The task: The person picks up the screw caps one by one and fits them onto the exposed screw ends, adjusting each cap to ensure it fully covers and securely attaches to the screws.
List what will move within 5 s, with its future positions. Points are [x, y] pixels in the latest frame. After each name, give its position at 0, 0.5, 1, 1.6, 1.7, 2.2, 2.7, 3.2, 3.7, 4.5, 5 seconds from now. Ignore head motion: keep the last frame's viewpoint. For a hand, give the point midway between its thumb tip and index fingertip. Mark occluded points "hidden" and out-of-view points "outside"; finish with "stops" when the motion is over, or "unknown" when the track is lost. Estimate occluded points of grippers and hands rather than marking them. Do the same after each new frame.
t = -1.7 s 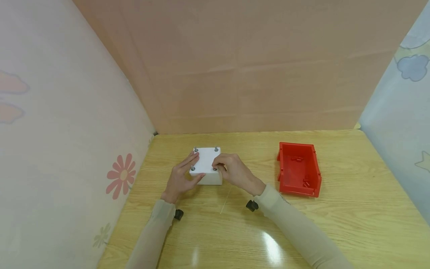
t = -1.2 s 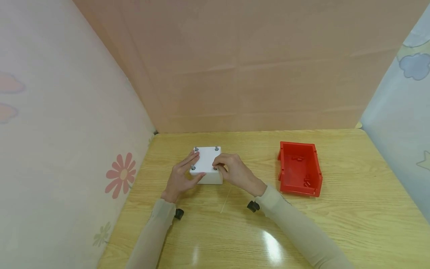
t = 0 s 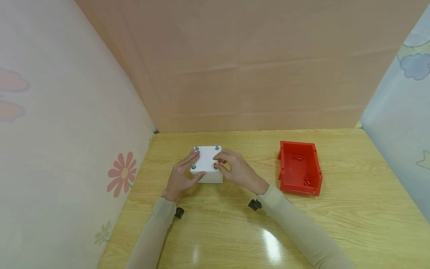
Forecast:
right hand: [217, 165] [221, 163] [226, 163] [231, 162] [233, 161] [239, 158] [243, 157] [248, 156] [254, 156] [265, 154] [273, 153]

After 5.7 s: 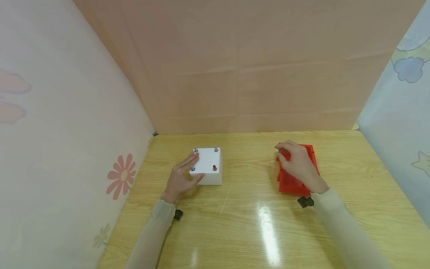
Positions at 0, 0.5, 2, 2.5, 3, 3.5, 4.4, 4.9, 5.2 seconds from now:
right hand: [281, 152] [284, 151] [290, 154] [293, 154] [295, 156] [296, 158] [297, 164] stops

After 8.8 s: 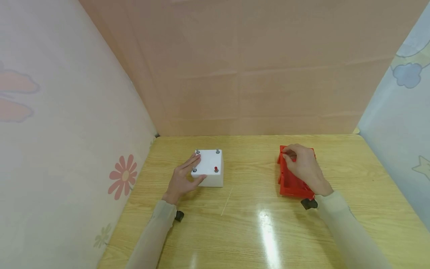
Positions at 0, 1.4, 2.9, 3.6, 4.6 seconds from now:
small red screw cap: [284, 154] [271, 154] [259, 151] [254, 153] [247, 154]
right hand: [289, 156] [276, 156] [263, 155] [258, 156] [250, 157]

